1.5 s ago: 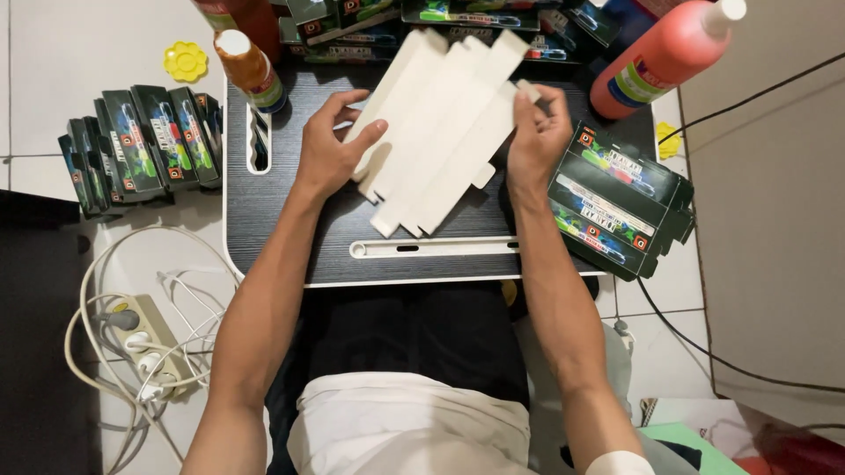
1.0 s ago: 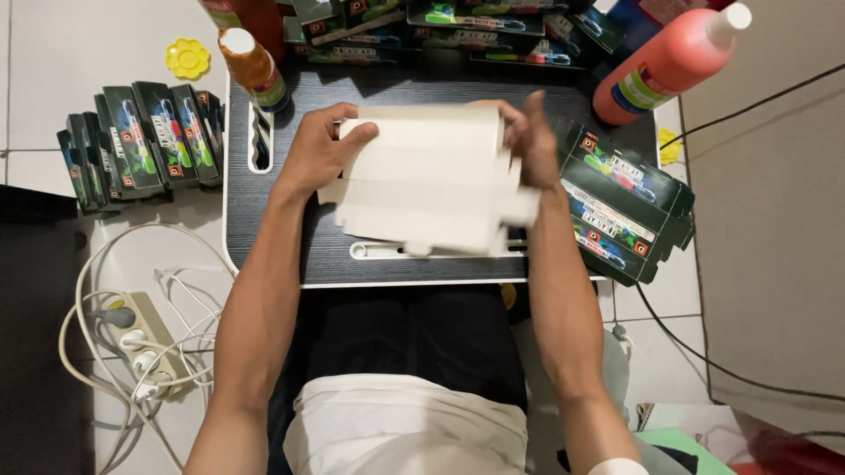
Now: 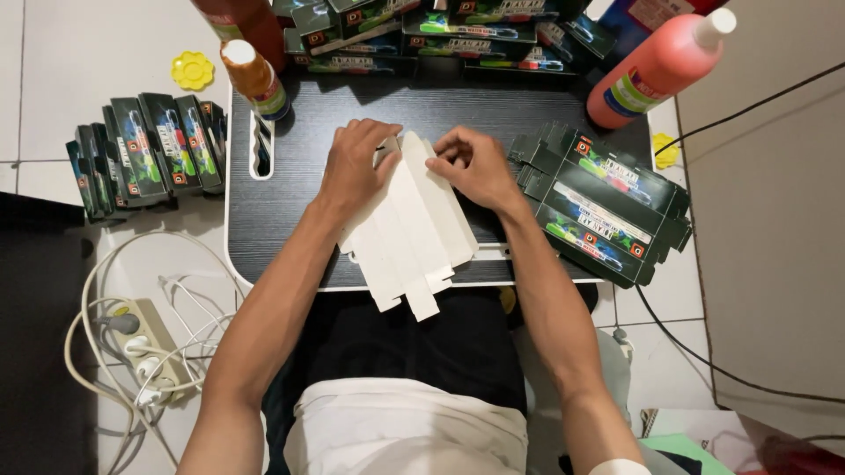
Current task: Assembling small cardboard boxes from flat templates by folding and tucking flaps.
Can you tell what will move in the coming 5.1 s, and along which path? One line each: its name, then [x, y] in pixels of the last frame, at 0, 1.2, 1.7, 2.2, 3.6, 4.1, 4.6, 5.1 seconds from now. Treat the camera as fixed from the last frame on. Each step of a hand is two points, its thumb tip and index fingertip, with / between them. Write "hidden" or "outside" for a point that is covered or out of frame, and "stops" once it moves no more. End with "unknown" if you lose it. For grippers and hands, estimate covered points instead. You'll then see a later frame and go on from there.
left hand: [399, 154]/[403, 128] [399, 149]/[398, 138] [401, 157]/[408, 155] [410, 148]/[402, 161] [397, 155]/[398, 122] [404, 171]/[408, 160] [395, 161]/[399, 166] [394, 158]/[398, 163]
right hand: [433, 165]/[437, 150] [430, 163]/[415, 128] [421, 166]/[418, 161] [424, 159]/[422, 160] [423, 160]/[435, 142] [410, 176]/[410, 152] [403, 178]/[409, 157] [394, 184]/[402, 159]

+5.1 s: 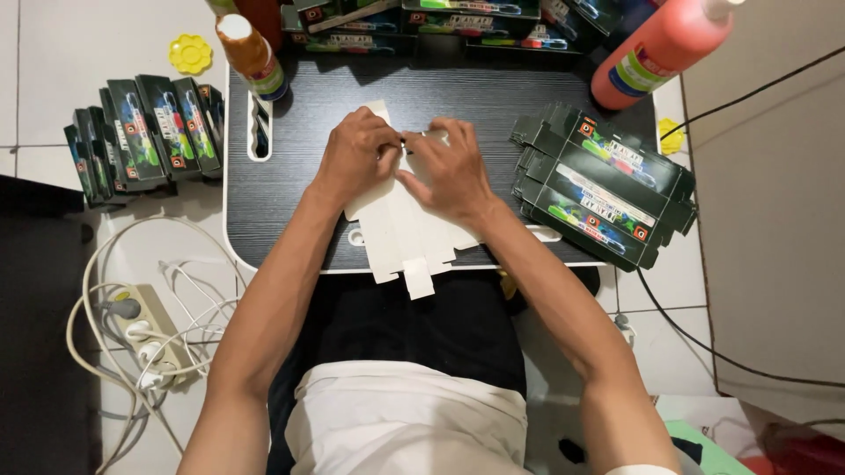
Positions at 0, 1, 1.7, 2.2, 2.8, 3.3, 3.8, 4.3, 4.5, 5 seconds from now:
left hand: [393, 142]/[397, 147] [390, 140]/[392, 148] [385, 130]/[388, 118] [400, 147]/[392, 84] [396, 139]/[388, 95] [382, 132]/[386, 89] [387, 142]/[409, 134] [403, 143]/[394, 137] stops
right hand: [393, 169]/[401, 142] [393, 161]/[403, 138] [412, 145]/[409, 136] [434, 131]/[424, 122] [424, 140]/[432, 125] [424, 138]/[432, 127] [421, 132]/[434, 129] [405, 149]/[409, 131] [405, 153]/[402, 137] [403, 153]/[407, 132]

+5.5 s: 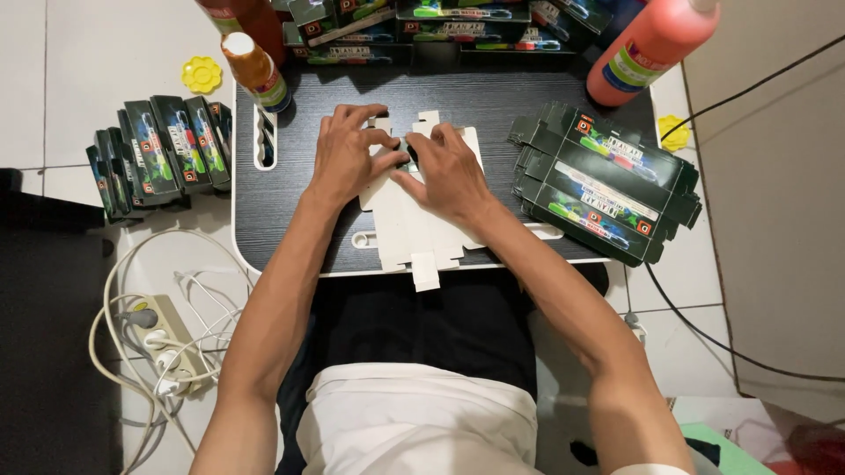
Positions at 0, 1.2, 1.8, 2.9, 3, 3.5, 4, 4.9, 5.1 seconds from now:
dark green printed cardboard box template with white inside: [416, 208] [423, 204] [424, 209] [427, 210] [427, 209] [424, 200] [425, 192] [431, 171] [415, 146]
left hand: [405, 155]/[395, 147] [388, 142]/[392, 108] [398, 152]/[394, 147] [394, 147]/[387, 145] [393, 147]/[386, 146] [400, 153]/[387, 113] [378, 122]/[376, 118] [399, 155]/[412, 135] [387, 144]/[391, 124]
right hand: [395, 170]/[407, 141] [404, 166]/[413, 137] [395, 177]/[394, 140] [388, 176]/[397, 132] [387, 176]/[400, 132] [393, 166]/[408, 120] [416, 176]/[427, 107] [458, 103]/[470, 104] [469, 95]/[498, 95]

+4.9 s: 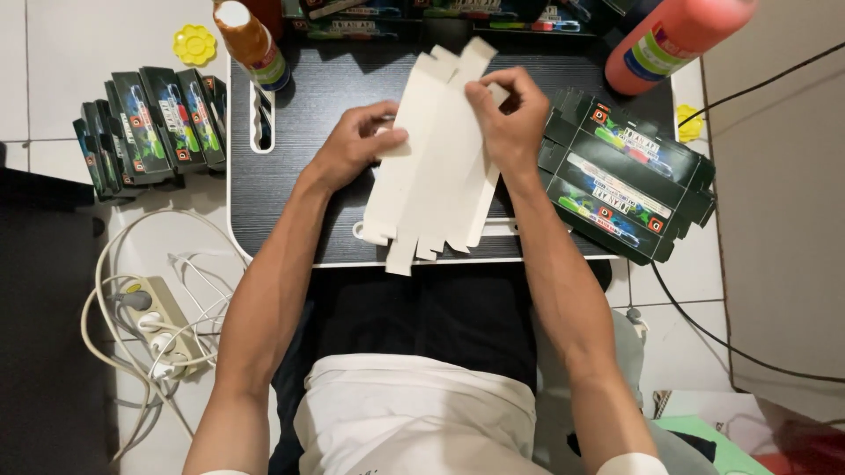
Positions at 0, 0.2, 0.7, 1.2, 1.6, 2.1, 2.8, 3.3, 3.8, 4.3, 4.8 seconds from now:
dark green printed cardboard box template with white inside: [436, 158] [420, 131] [458, 98] [433, 149] [406, 192] [418, 160] [421, 155] [418, 164] [421, 157] [413, 173] [414, 169]
left hand: [403, 141]/[417, 119] [390, 128]/[395, 107] [425, 137]/[427, 129] [391, 111]/[394, 80] [393, 151]/[391, 112] [393, 115]/[397, 102] [387, 103]/[400, 99] [379, 104]/[393, 99] [382, 108]/[389, 104] [404, 128]/[404, 125] [402, 120]/[391, 128]
right hand: [467, 86]/[479, 87] [479, 78]/[510, 79] [510, 88]/[459, 52] [573, 78]/[493, 99] [458, 131]/[459, 102] [453, 119]/[455, 57] [446, 114]/[463, 58] [448, 126]/[469, 70] [446, 119]/[477, 89] [426, 129]/[411, 121] [431, 126]/[424, 112]

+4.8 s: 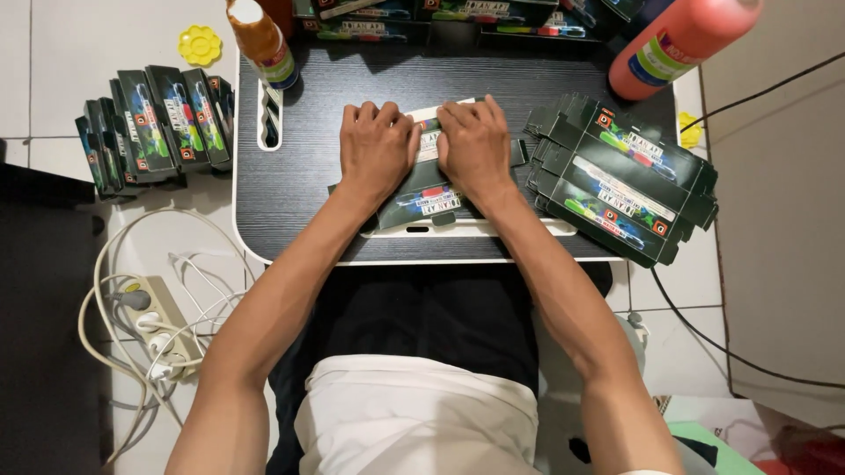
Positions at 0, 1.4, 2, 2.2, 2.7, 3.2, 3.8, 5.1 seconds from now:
left hand: [417, 120]/[405, 128] [408, 124]/[387, 121] [401, 131]/[385, 108] [391, 128]/[392, 124] [394, 139]/[396, 118] [412, 153]/[397, 146] [414, 148]/[399, 147] [411, 140]/[413, 129]
right hand: [445, 127]/[438, 113] [448, 118]/[447, 109] [467, 121]/[474, 87] [459, 135]/[460, 76] [468, 120]/[463, 112] [457, 141]/[459, 135] [438, 140]/[454, 137] [437, 137]/[447, 133]

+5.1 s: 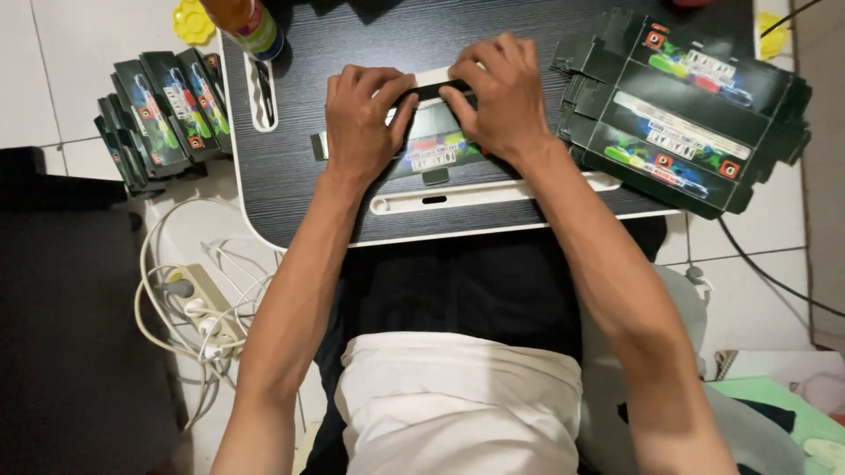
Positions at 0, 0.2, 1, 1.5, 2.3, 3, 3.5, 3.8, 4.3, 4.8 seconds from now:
dark green printed cardboard box template with white inside: [430, 128] [430, 128] [437, 117] [434, 121] [434, 110] [434, 109] [436, 104] [438, 98] [448, 100] [445, 81]
left hand: [413, 94]/[413, 81] [418, 98]/[424, 83] [411, 101]/[385, 85] [424, 107]/[374, 75] [403, 88]/[388, 52] [422, 109]/[397, 77] [430, 97]/[434, 87] [433, 97]/[415, 72] [446, 115]/[416, 55] [421, 77]/[383, 77]
right hand: [445, 86]/[455, 80] [442, 88]/[429, 80] [476, 83]/[465, 71] [459, 90]/[468, 66] [462, 66]/[455, 49] [454, 98]/[466, 75] [447, 92]/[443, 86] [468, 88]/[462, 72] [499, 79]/[496, 69] [501, 59]/outside

